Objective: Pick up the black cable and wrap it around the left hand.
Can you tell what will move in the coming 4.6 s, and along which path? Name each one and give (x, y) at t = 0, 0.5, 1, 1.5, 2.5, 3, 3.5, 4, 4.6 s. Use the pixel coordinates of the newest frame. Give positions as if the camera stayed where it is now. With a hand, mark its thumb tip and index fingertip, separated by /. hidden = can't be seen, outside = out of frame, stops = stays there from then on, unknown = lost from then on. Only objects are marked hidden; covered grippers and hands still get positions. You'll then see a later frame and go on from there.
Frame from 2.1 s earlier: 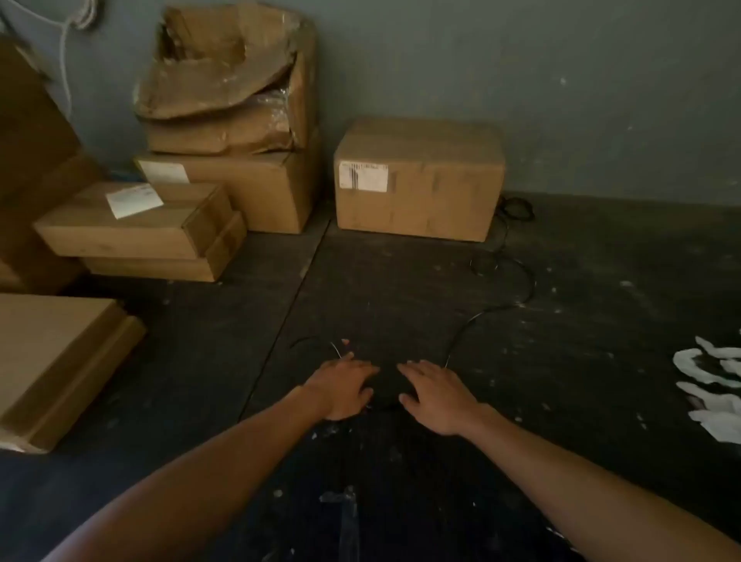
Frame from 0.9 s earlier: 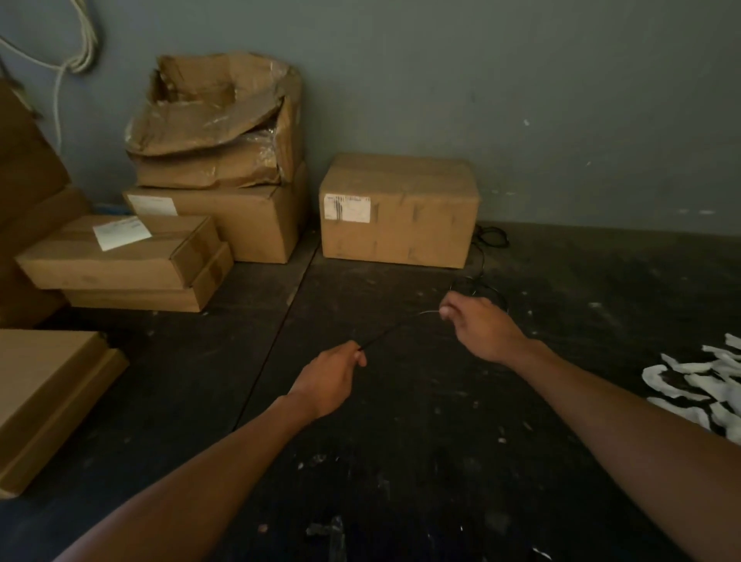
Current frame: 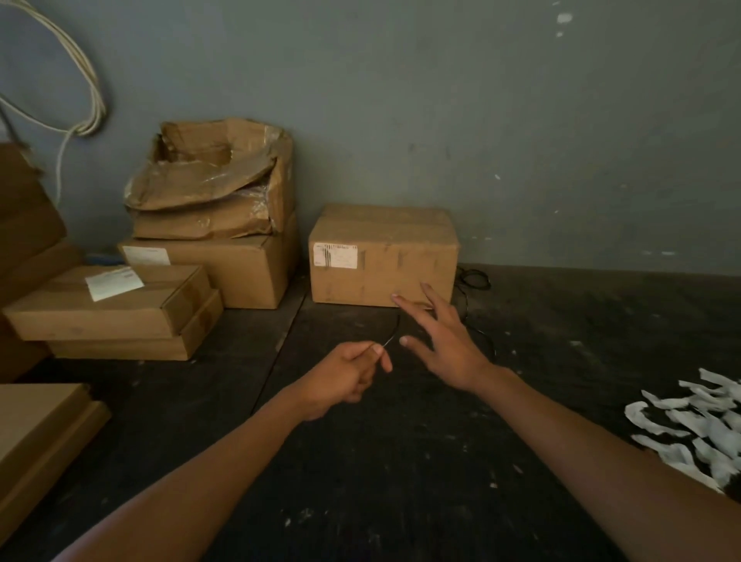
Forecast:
black cable: (395, 329) (397, 307) (350, 331) (370, 330) (400, 294) (365, 297) (378, 328) (387, 331) (389, 295)
left hand: (378, 344)/(391, 367) (383, 318)/(413, 321) (348, 233)/(368, 216) (373, 306)/(392, 296) (412, 261)/(451, 242) (372, 253)/(396, 238) (384, 305)/(410, 297) (405, 313)/(437, 303) (404, 268)/(441, 247)
right hand: (403, 341)/(394, 298) (408, 313)/(404, 327) (357, 380)/(353, 387) (389, 308)/(389, 310) (400, 350)/(381, 344) (366, 372)/(364, 386) (413, 282)/(414, 278) (438, 258)/(434, 260) (428, 311)/(410, 305)

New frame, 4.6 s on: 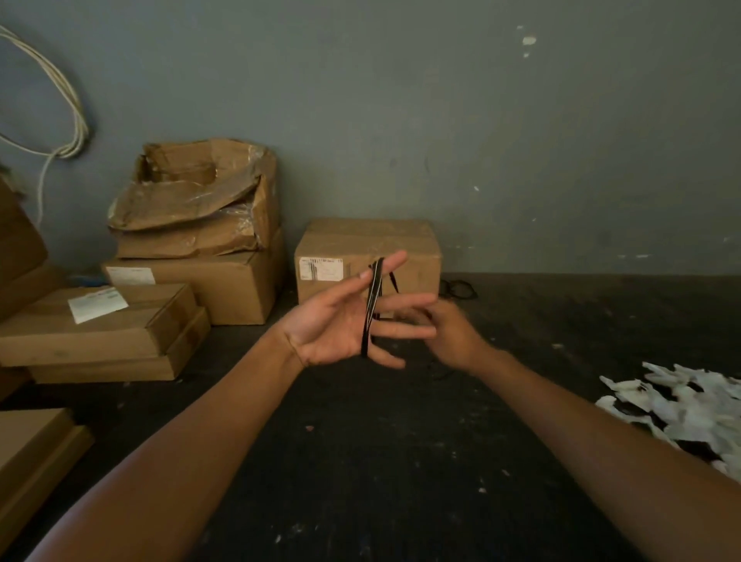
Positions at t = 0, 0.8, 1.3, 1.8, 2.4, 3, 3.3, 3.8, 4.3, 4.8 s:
black cable: (372, 306) (351, 303) (371, 351) (378, 323) (363, 295) (371, 340) (379, 351) (385, 312) (368, 284) (374, 314)
left hand: (380, 279)/(415, 258) (350, 273)/(368, 258) (378, 330)/(405, 323) (386, 296)/(422, 282) (361, 264)/(384, 245) (376, 320)/(395, 313) (387, 332)/(414, 324) (390, 289)/(421, 271) (369, 251)/(393, 233) (379, 290)/(401, 278)
right hand: (408, 320)/(392, 314) (362, 349)/(362, 361) (395, 284)/(399, 282) (412, 313)/(402, 317) (360, 382)/(350, 382) (392, 303)/(399, 301) (399, 287)/(401, 291) (401, 344)/(383, 343) (348, 372)/(336, 376) (372, 330)/(382, 343)

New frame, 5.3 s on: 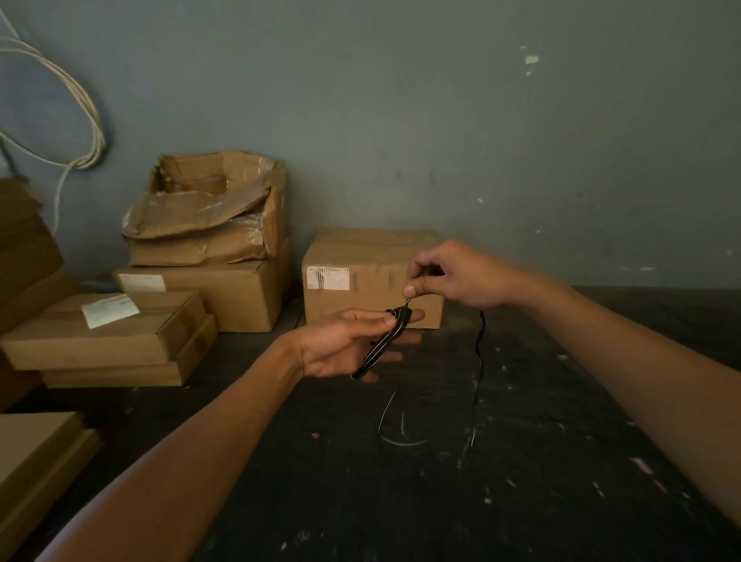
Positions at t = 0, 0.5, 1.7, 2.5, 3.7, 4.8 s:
black cable: (383, 341) (371, 304) (361, 311) (369, 318) (332, 267) (378, 332)
left hand: (393, 326)/(419, 321) (383, 286)/(416, 270) (368, 287)/(387, 281) (379, 299)/(410, 289) (322, 237)/(343, 220) (383, 310)/(413, 296)
right hand: (399, 292)/(404, 292) (407, 303)/(392, 309) (372, 304)/(381, 317) (409, 253)/(402, 258) (356, 387)/(358, 396) (406, 254)/(407, 259)

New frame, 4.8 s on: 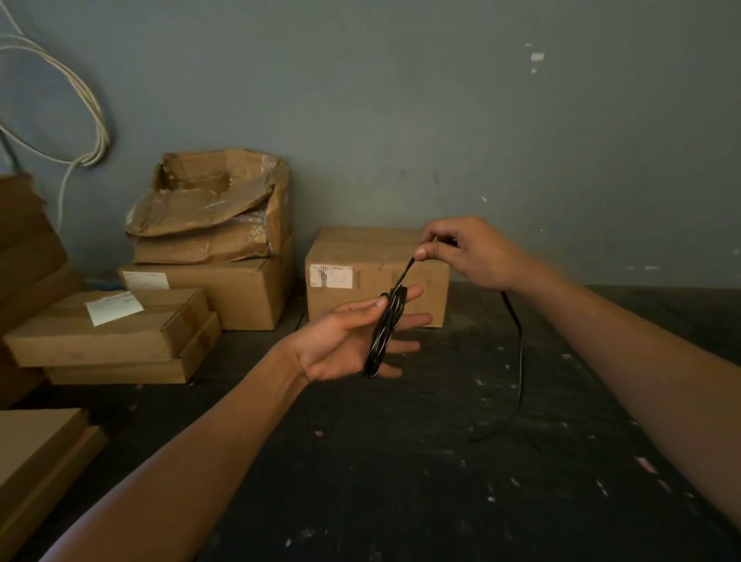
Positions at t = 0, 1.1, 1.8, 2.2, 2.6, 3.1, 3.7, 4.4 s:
black cable: (384, 330) (365, 285) (366, 336) (380, 319) (378, 269) (355, 289) (374, 352) (385, 318)
left hand: (390, 309)/(419, 294) (364, 257)/(387, 244) (371, 318)/(397, 309) (386, 305)/(423, 290) (388, 245)/(425, 225) (355, 262)/(378, 248) (383, 335)/(404, 331) (374, 289)/(384, 292)
right hand: (412, 252)/(414, 257) (352, 351)/(347, 376) (406, 254)/(406, 262) (427, 259)/(426, 274) (388, 329)/(385, 344) (356, 371)/(356, 380) (413, 295)/(412, 306) (407, 284)/(407, 280)

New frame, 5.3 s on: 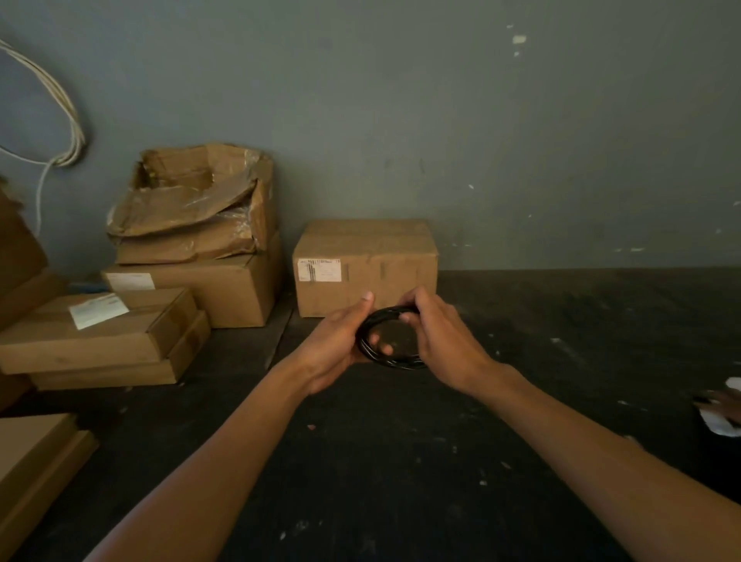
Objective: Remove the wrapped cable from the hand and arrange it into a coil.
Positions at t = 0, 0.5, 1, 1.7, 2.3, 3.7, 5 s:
black cable: (391, 337) (407, 338) (413, 364) (431, 484) (430, 514) (405, 422) (418, 392)
black zip tie: hidden hidden hidden outside outside (407, 403) (416, 383)
left hand: (372, 295)/(399, 315) (395, 314)/(406, 314) (395, 340)/(416, 333) (427, 441)/(430, 470) (429, 472)/(434, 492) (392, 383)/(407, 397) (403, 376)/(405, 378)
right hand: (405, 314)/(399, 309) (408, 311)/(409, 304) (432, 335)/(417, 330) (473, 479)/(470, 468) outside (423, 422)/(408, 416) (413, 403)/(409, 405)

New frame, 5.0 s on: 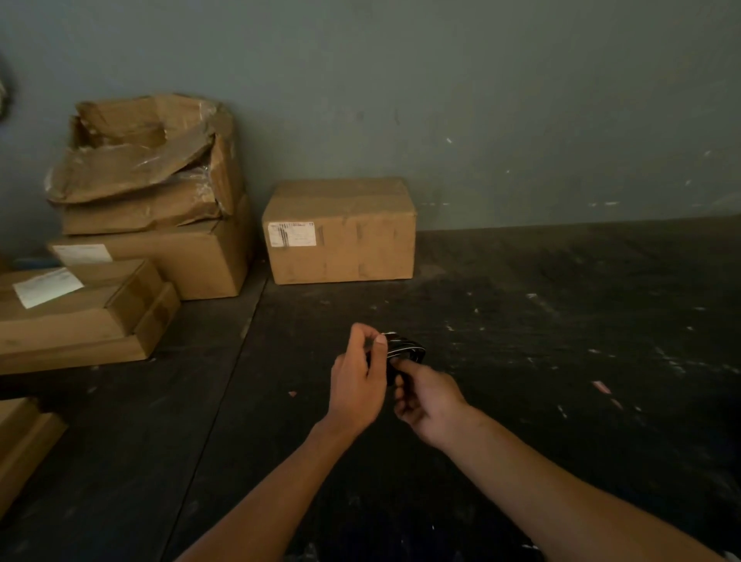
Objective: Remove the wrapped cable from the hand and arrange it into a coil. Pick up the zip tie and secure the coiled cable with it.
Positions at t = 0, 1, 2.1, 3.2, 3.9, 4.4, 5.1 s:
black cable: (397, 353) (387, 386) (398, 392) (408, 379) (398, 433) (388, 413) (359, 375)
black zip tie: (394, 344) (385, 353) (402, 364) (441, 390) hidden hidden hidden
black zip tie: (530, 549) (530, 549) (530, 549) (530, 549) (519, 547) (411, 383) (380, 350)
left hand: (381, 338)/(383, 340) (373, 355)/(385, 359) (394, 360)/(406, 366) (391, 354)/(391, 354) (399, 404)/(411, 396) (403, 367)/(416, 379) (358, 336)/(375, 347)
right hand: (392, 365)/(388, 367) (402, 371)/(403, 361) (407, 361)/(407, 355) (446, 387)/(443, 391) (528, 558)/(524, 550) (416, 380)/(408, 369) (399, 362)/(394, 361)

